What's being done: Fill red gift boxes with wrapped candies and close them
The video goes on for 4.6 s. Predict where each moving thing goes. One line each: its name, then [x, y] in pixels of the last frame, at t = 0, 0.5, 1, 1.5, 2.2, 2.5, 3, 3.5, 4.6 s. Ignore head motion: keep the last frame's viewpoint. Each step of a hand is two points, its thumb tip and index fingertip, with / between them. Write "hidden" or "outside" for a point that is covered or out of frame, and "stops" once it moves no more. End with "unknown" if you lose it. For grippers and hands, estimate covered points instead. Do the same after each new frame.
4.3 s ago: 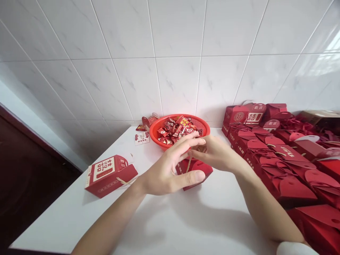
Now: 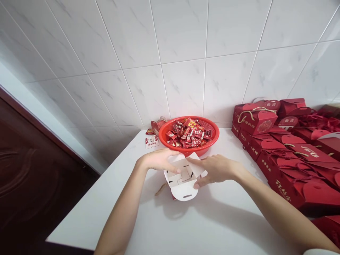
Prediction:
red gift box with rope handles: [183, 181] [187, 181] [190, 179] stops
right hand: [194, 188]/[187, 160] [204, 180]/[191, 162] [204, 160]/[196, 150] [197, 141]/[187, 132] [188, 134]/[192, 133] [191, 125]/[193, 128] [196, 135]/[195, 137] [200, 143]/[196, 142] [191, 128]/[194, 130]

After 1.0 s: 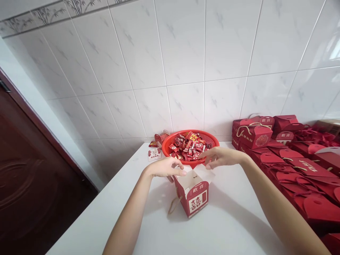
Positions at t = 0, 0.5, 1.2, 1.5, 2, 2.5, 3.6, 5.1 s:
left hand: [188, 175]/[183, 172] [181, 155]/[180, 156] [195, 159]/[188, 159] [194, 157]/[188, 159] [185, 143]/[184, 148] [184, 153]/[185, 153] [190, 153]/[188, 144] [187, 145]/[183, 140]
right hand: [205, 172]/[198, 163] [199, 154]/[189, 145] [190, 147]/[194, 146] [193, 138]/[195, 141] [197, 148]/[197, 150] [202, 156]/[198, 155] [192, 141]/[196, 143] [193, 156]/[191, 154]

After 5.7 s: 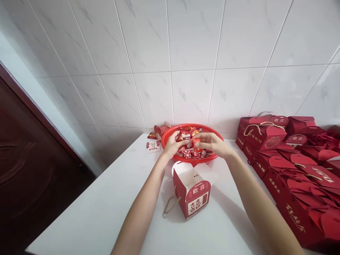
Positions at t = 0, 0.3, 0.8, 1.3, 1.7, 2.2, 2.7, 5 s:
red gift box with rope handles: [192, 192] [192, 192] [192, 192] [192, 192] [192, 192] [192, 192] [195, 196] [195, 199]
red wrapped candy: [196, 143] [193, 186] [193, 186] [193, 186] [193, 186] hidden hidden hidden
red and white wrapped candy: [185, 137] [185, 137] [186, 139] [186, 139] [185, 139] [186, 144] [192, 176] hidden
left hand: [190, 141]/[186, 133] [190, 141]/[186, 134] [191, 143]/[187, 134] [192, 143]/[186, 134] [190, 142]/[186, 133] [190, 145]/[189, 135] [189, 182]/[200, 165] [187, 191]/[192, 174]
right hand: [194, 145]/[191, 142] [199, 146]/[197, 146] [203, 160]/[199, 156] [193, 159]/[196, 155] [196, 150]/[195, 146] [195, 159]/[201, 157] [208, 172]/[213, 170] unknown

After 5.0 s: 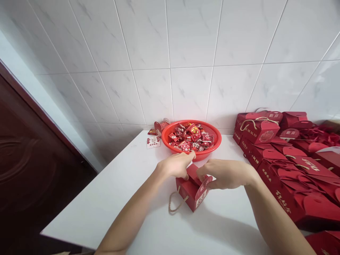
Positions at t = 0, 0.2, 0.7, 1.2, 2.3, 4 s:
red gift box with rope handles: [193, 188] [192, 189] [195, 189] [197, 189] [206, 185] [288, 128]
left hand: [186, 180]/[191, 165] [184, 177]/[187, 165] [195, 177]/[190, 174] [195, 184]/[190, 179] [202, 168]/[204, 152] [223, 192]/[217, 195]

